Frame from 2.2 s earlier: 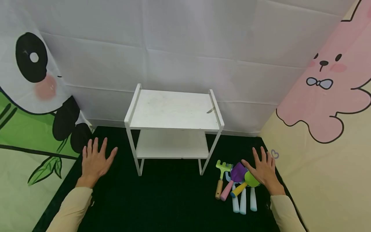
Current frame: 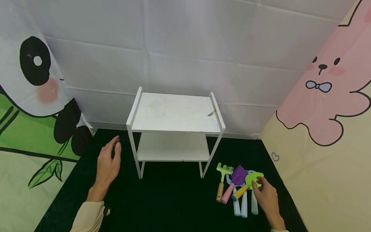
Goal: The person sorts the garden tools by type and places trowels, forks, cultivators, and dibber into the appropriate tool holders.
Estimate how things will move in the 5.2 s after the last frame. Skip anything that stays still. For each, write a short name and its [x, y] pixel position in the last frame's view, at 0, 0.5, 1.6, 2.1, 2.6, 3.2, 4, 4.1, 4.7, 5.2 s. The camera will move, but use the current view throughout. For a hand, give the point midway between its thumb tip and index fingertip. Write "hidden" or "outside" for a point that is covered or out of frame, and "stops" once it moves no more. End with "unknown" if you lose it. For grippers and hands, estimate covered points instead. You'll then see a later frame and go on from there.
green trowel with yellow handle: [248, 186] [248, 186] [248, 186] [247, 187] [246, 189] [244, 188] [241, 181] [241, 181] [239, 177] [239, 175]
left hand: [114, 140] [118, 138] [128, 137] stops
right hand: [249, 179] [245, 185] [237, 189] [238, 189] [238, 193] [237, 194] [233, 189] stops

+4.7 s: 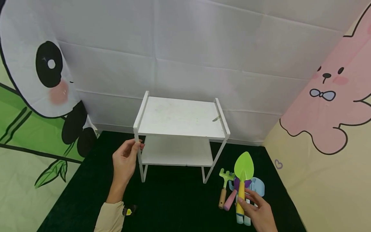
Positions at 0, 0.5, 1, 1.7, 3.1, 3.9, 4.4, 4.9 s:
green trowel with yellow handle: [242, 182] [242, 179] [239, 179] [226, 172] [200, 149] [189, 136] [182, 128] [178, 122]
right hand: [235, 192] [235, 191] [233, 193] [223, 186] [199, 162] [188, 148] [182, 139] [176, 130]

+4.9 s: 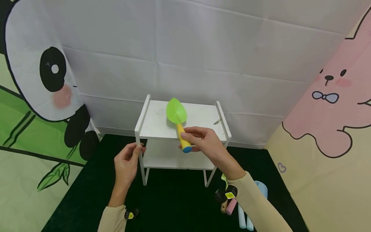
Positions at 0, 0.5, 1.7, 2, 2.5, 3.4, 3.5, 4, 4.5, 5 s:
green trowel with yellow handle: [179, 124] [176, 119] [166, 116] [164, 115] [161, 114] stops
right hand: [177, 133] [173, 127] [161, 121] [157, 120] [154, 119] [156, 119] [158, 120] [163, 124] [167, 133] [170, 143]

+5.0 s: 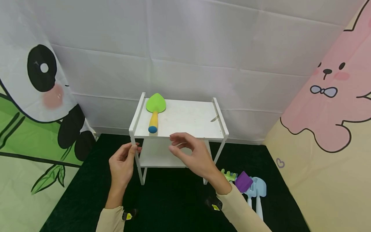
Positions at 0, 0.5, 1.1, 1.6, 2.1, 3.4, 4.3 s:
right hand: [166, 142] [172, 152] [183, 161] [191, 167] [199, 173] [216, 186] [227, 194]

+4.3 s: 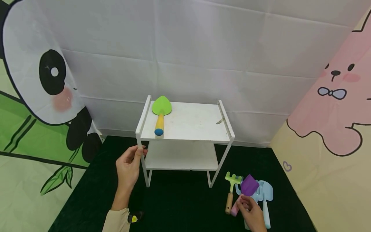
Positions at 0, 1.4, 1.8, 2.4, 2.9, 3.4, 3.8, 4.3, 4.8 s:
purple shovel with pink handle: [243, 195] [241, 196] [242, 196] [243, 197] [244, 194] [243, 191] [243, 188] [242, 186] [239, 184]

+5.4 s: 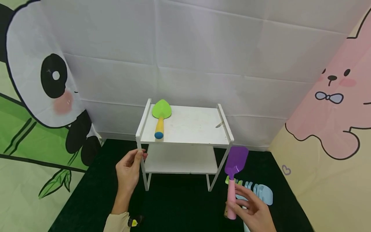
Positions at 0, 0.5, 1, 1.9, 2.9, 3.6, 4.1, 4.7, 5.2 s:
purple shovel with pink handle: [232, 180] [227, 175] [220, 168] [211, 152] [200, 137] [196, 133] [196, 133] [197, 128] [194, 124]
right hand: [226, 192] [221, 187] [215, 181] [208, 166] [198, 150] [194, 144] [195, 144] [195, 138] [191, 131]

